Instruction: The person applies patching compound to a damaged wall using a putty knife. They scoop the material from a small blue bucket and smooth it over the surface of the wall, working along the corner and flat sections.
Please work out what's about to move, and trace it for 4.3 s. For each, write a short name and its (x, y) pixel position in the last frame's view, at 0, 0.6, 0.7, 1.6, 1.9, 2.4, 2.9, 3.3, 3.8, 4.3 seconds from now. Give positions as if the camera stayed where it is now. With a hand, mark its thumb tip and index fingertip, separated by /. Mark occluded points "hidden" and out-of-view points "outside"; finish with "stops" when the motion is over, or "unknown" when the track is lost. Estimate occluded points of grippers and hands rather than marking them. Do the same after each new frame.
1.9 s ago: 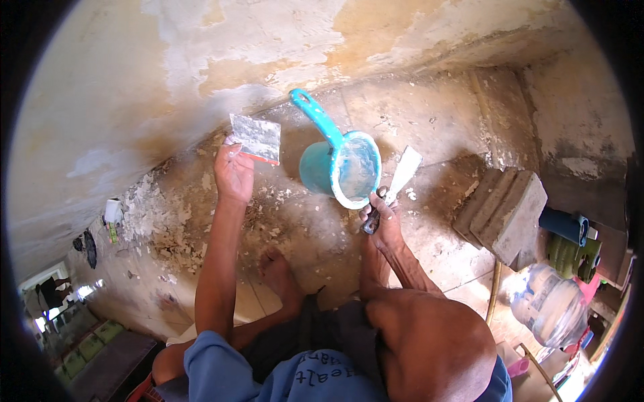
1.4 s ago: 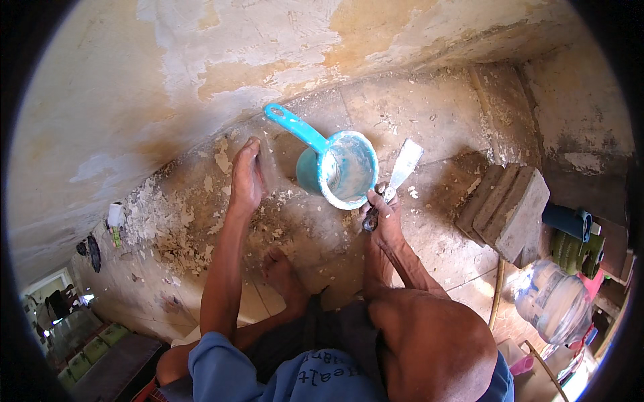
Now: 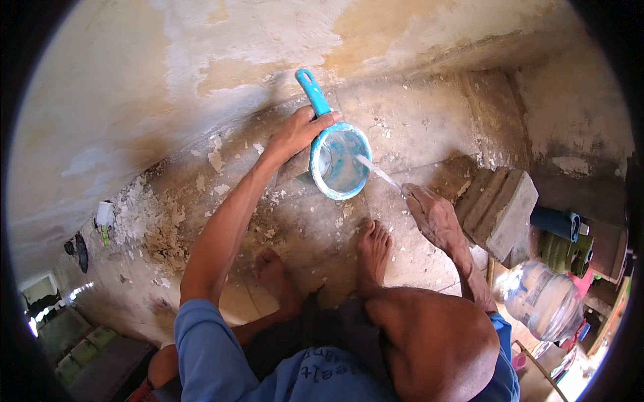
blue plastic dipper bucket with handle: (337, 159) (340, 162) (340, 162) (343, 174) (338, 175) (335, 185) (341, 147) (342, 134) (344, 144) (340, 141)
narrow putty knife with dark handle: (385, 178) (361, 169) (356, 160) (346, 191) (346, 170) (337, 208) (355, 152) (365, 130) (340, 162) (346, 151)
wide metal scraper with orange grip: (294, 166) (295, 174) (297, 173) (303, 195) (299, 192) (298, 215) (297, 194) (301, 193) (302, 210) (292, 220)
left hand: (339, 116)/(329, 128) (339, 126)/(330, 130) (341, 124)/(332, 129) (341, 142)/(333, 147) (332, 139)/(328, 139) (321, 160)/(323, 158) (309, 137)/(311, 132) (309, 137)/(311, 130) (306, 157)/(308, 143) (298, 153)/(301, 149)
right hand: (412, 203)/(411, 187) (393, 191)/(385, 168) (388, 177)/(376, 157) (364, 205)/(354, 192) (372, 187)/(366, 173) (338, 219)/(341, 208) (385, 177)/(376, 158) (387, 156)/(382, 133) (351, 182)/(350, 176) (359, 180)/(360, 164)

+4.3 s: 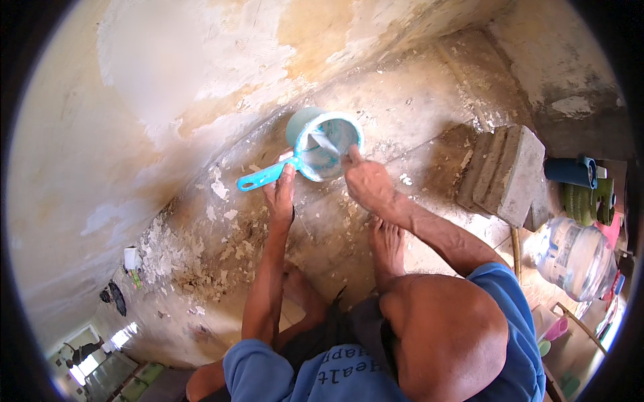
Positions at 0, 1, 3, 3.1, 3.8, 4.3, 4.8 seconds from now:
blue plastic dipper bucket with handle: (325, 144) (323, 141) (330, 158) (331, 156) (336, 159) (337, 157) (328, 157)
narrow putty knife with dark handle: (335, 152) (344, 133) (345, 164) (353, 159) (355, 176) (362, 161) (335, 176)
wide metal scraper with orange grip: (296, 230) (279, 254) (304, 248) stops
left hand: (287, 166)/(290, 161) (315, 195)/(301, 187) (329, 196)/(328, 206) (331, 196)/(329, 203) (333, 198)/(326, 211) (333, 195)/(327, 210) (329, 195)/(326, 209)
right hand: (355, 177)/(352, 161) (364, 150)/(358, 137) (353, 172)/(353, 172) (361, 170)/(361, 167) (361, 189)/(365, 188) (363, 176)/(369, 175) (337, 184)/(343, 200)

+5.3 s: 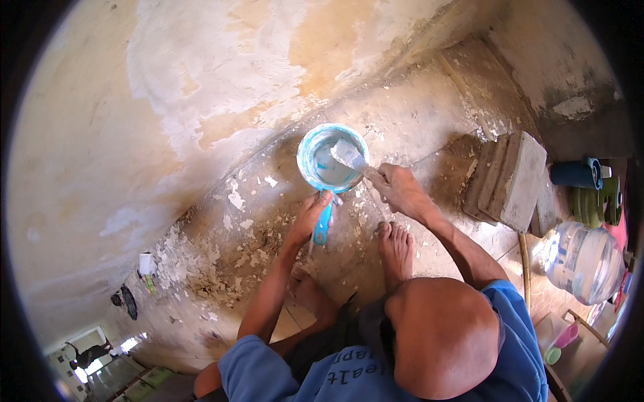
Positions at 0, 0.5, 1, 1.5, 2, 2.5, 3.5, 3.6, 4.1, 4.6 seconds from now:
blue plastic dipper bucket with handle: (332, 160) (323, 161) (335, 154) (313, 187) (311, 188) (312, 190) (311, 166) (310, 160) (300, 174) (305, 167)
narrow putty knife with dark handle: (360, 166) (351, 171) (351, 180) (358, 194) (322, 165) (328, 184) (341, 183) (356, 175) (329, 158) (324, 145)
wide metal scraper with orange grip: (309, 248) (264, 259) (299, 228) (283, 194) (287, 183) (288, 193) (288, 207) (296, 204) (311, 255) (344, 262)
left hand: (325, 192)/(333, 206) (291, 219)/(293, 215) (278, 174)/(293, 168) (293, 128)/(294, 143) (313, 126)/(308, 139) (309, 132)/(306, 142) (255, 156)/(268, 158) (255, 165)/(267, 164) (277, 207)/(293, 215) (324, 206)/(340, 219)
right hand: (368, 174)/(381, 189) (364, 179)/(377, 196) (367, 188)/(370, 205) (385, 205)/(389, 198) (345, 169)/(337, 160) (349, 184)/(347, 180) (365, 191)/(381, 206) (379, 184)/(388, 200) (343, 175)/(340, 182) (340, 162)/(341, 171)

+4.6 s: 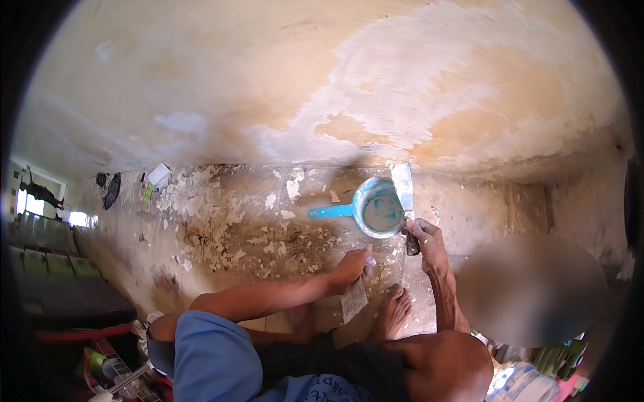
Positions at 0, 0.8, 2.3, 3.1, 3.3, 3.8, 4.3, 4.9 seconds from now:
blue plastic dipper bucket with handle: (378, 207) (455, 226) (455, 226) (455, 226) (455, 226) (455, 226) (458, 229) (495, 233)
narrow putty knife with dark handle: (406, 202) (492, 237) (459, 242) (432, 213) (397, 207) (360, 190) (390, 191) (427, 217)
wide metal scraper with orange grip: (353, 298) (382, 254) (429, 246) (430, 253) (413, 242) (437, 226) (486, 267) (533, 263)
left hand: (368, 246)/(372, 264) (364, 211)/(375, 222) (417, 240)/(423, 222) (414, 239)/(422, 237) (401, 235)/(410, 231) (369, 214)/(371, 206) (390, 220)/(393, 203) (422, 245)/(427, 230)
right hand: (410, 222)/(403, 229) (487, 253)/(481, 255) (470, 234)/(471, 225) (421, 256)/(428, 239) (398, 261)/(407, 244) (441, 242)/(435, 234) (490, 277)/(485, 264) (531, 278)/(527, 263)

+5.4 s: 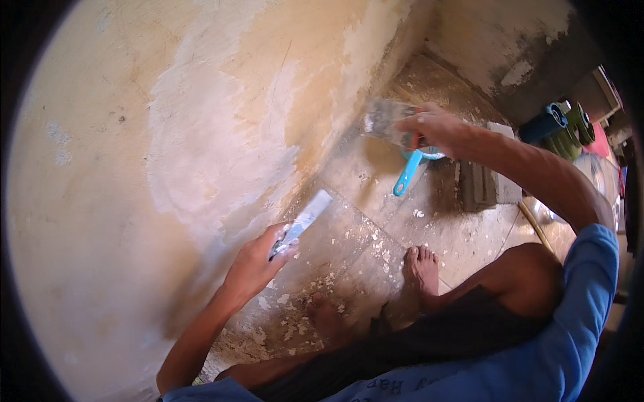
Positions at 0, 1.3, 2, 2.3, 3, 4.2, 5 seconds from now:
narrow putty knife with dark handle: (298, 227) (236, 321) (254, 313) (258, 314) (290, 298) (261, 317) (267, 329)
wide metal scraper with orange grip: (390, 123) (343, 143) (310, 166) (341, 139) (303, 172) (324, 177) (320, 176)
left hand: (296, 250)/(287, 222) (236, 342)/(220, 328) (252, 325)/(237, 313) (258, 325)/(243, 313) (280, 317)/(271, 301) (251, 340)/(237, 325) (252, 347)/(242, 336)
right hand: (401, 126)/(405, 128) (346, 157)/(347, 138) (317, 177)/(319, 151) (340, 156)/(340, 136) (308, 184)/(315, 162) (325, 185)/(326, 178) (314, 184)/(315, 179)

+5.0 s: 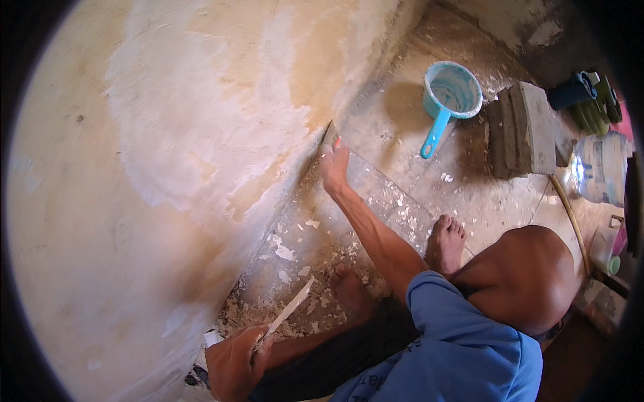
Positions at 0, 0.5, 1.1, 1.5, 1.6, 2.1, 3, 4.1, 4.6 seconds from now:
narrow putty knife with dark handle: (280, 319) (285, 312) (290, 310) (294, 305) (290, 306) (298, 303) (312, 308) (306, 306) (309, 301)
wide metal scraper with orange grip: (330, 140) (321, 153) (319, 150) (328, 161) (330, 153) (321, 166) (296, 175) (319, 159) (305, 170)
left hand: (266, 339)/(254, 329) (271, 333)/(261, 323) (278, 336)/(270, 325) (278, 332)/(272, 316) (276, 333)/(270, 318) (284, 331)/(278, 318) (294, 331)/(287, 319) (289, 331)/(283, 319) (288, 330)/(284, 317)
right hand: (325, 148)/(325, 143) (314, 172)/(319, 153) (311, 164)/(311, 165) (326, 168)/(321, 168) (328, 158)/(324, 158) (324, 173)/(318, 178) (288, 192)/(294, 179) (318, 159)/(316, 163) (307, 179)/(303, 183)

